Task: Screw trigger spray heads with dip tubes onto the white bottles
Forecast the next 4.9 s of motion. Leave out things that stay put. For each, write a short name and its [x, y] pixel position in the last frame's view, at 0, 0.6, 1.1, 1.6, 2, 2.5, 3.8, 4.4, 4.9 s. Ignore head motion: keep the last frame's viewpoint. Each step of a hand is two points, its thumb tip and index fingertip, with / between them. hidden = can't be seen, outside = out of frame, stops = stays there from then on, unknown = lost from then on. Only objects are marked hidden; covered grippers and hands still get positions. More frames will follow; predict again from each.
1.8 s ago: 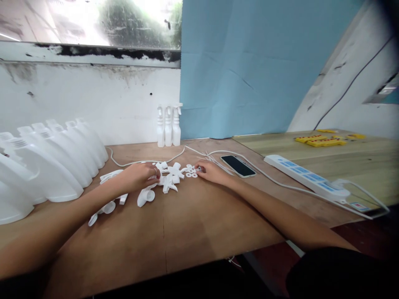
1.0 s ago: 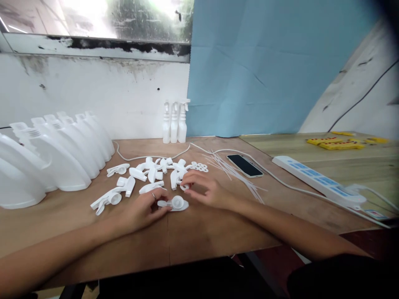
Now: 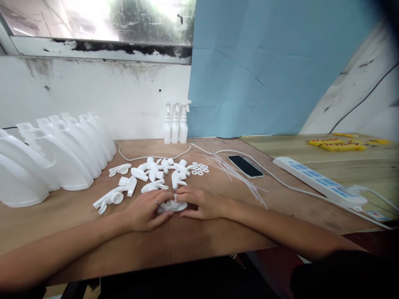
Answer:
thin translucent dip tube: hidden hidden hidden hidden [223, 162] [200, 131] [173, 160] [174, 159] [164, 162]
right hand: [181, 216]/[175, 205] [182, 209]/[176, 209] [198, 175]/[191, 173] [220, 165]/[221, 164] [224, 161]/[220, 159] [209, 153]/[205, 146] [169, 168]/[179, 185] [168, 165]/[176, 183] [158, 173]/[166, 182]

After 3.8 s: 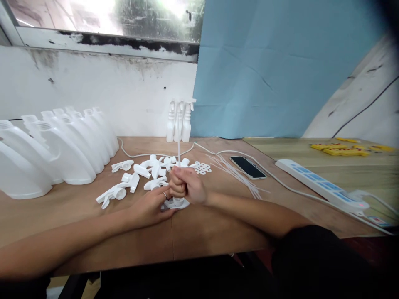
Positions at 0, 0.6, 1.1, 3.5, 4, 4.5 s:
white trigger spray head: [176, 203] [175, 204] [177, 206] [250, 85] [214, 107] [195, 127]
white plastic bottle: [23, 166] [23, 166] [23, 166] [102, 173] [143, 178] [180, 187]
thin translucent dip tube: [179, 158] [180, 157] [170, 159] [188, 120] [189, 133] hidden
left hand: [174, 208]/[174, 202] [174, 208]/[175, 203] [176, 209]/[173, 202] [133, 158]/[131, 150] [169, 160]/[163, 144] [195, 171]/[186, 156]
right hand: [175, 166]/[184, 183] [174, 163]/[181, 180] [165, 170]/[171, 180] [260, 77]/[233, 93] [220, 109]/[200, 117] [193, 143]/[195, 129]

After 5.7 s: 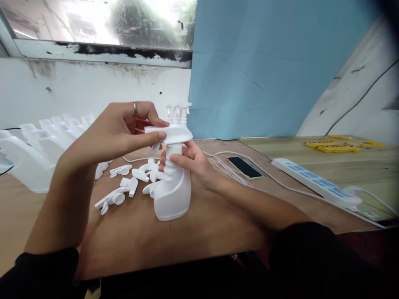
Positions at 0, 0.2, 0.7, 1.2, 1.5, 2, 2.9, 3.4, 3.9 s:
white trigger spray head: [171, 135] [171, 135] [176, 137] [178, 138] [179, 137] [178, 137] [181, 137] [179, 136] [210, 110]
white plastic bottle: [173, 191] [172, 192] [176, 191] [177, 193] [178, 193] [179, 192] [178, 194] [178, 193] [184, 174]
left hand: [167, 135]/[163, 132] [168, 136]/[161, 134] [173, 138]/[167, 134] [173, 138]/[168, 135] [173, 138]/[168, 134] [159, 135]/[168, 123] [161, 141]/[165, 131] [161, 138]/[167, 130] [168, 153]/[178, 120]
right hand: [173, 155]/[171, 142] [172, 155]/[171, 139] [176, 153]/[170, 149] [184, 150]/[172, 150] [179, 151]/[171, 152] [180, 164]/[159, 155] [177, 163]/[166, 162] [176, 161]/[163, 164] [203, 131]/[181, 124]

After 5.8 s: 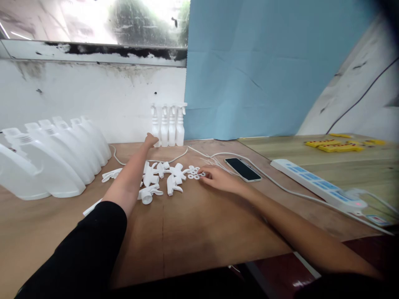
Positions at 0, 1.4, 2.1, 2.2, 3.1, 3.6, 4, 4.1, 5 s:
white trigger spray head: [173, 185] [173, 185] [173, 185] [173, 185] [182, 203] [181, 200] [180, 202] stops
small white gasket ring: hidden hidden hidden hidden [191, 175] [180, 193] hidden hidden hidden
left hand: [161, 137]/[157, 136] [164, 139]/[160, 137] [162, 140]/[159, 137] [163, 139]/[159, 136] [172, 215]/[182, 210] [170, 203]/[177, 200] [174, 208]/[180, 195] [175, 210]/[180, 195] [174, 209]/[178, 199]
right hand: [202, 178]/[197, 177] [199, 183]/[193, 181] [199, 184]/[192, 181] [198, 182]/[192, 181] [192, 178]/[192, 179] [186, 193]/[180, 194] [186, 207]/[180, 201] stops

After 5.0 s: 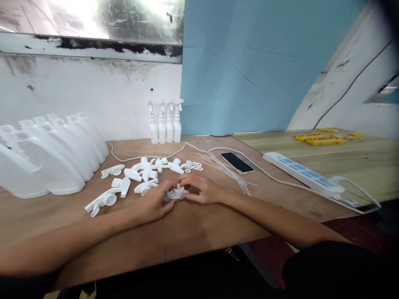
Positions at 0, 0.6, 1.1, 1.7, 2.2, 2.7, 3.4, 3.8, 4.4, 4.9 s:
thin translucent dip tube: hidden hidden hidden hidden hidden [221, 164] [219, 134] [183, 140] [176, 155] [174, 155]
right hand: [184, 196]/[181, 190] [184, 199]/[178, 191] [183, 199]/[177, 190] [186, 194]/[180, 183] [210, 156]/[208, 159] [214, 165]/[210, 162] [211, 135]/[210, 141] [177, 154]/[189, 168] [174, 168]/[187, 176] [172, 168]/[184, 178]

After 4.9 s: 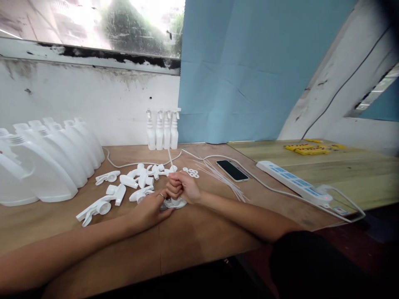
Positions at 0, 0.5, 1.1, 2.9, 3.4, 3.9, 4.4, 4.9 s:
white trigger spray head: [175, 203] [174, 203] [173, 181] [265, 85] [272, 82] [205, 112] [164, 134] [158, 136]
white plastic bottle: [49, 173] [49, 173] [49, 173] [122, 199] [135, 203] [152, 199] [167, 190] [162, 191]
thin translucent dip tube: [171, 163] [174, 161] [163, 156] [190, 117] [192, 115] [180, 143] hidden hidden
left hand: [171, 207]/[172, 201] [172, 208]/[172, 201] [175, 186]/[170, 180] [123, 137]/[121, 131] [151, 163]/[146, 153] [170, 174]/[160, 156] [158, 156]/[147, 126] [147, 143]/[142, 132]
right hand: [170, 176]/[181, 185] [171, 165]/[178, 180] [178, 162]/[169, 140] [253, 86]/[224, 97] [261, 86]/[225, 97] [191, 128]/[184, 129] [152, 148]/[157, 148] [160, 152]/[158, 146]

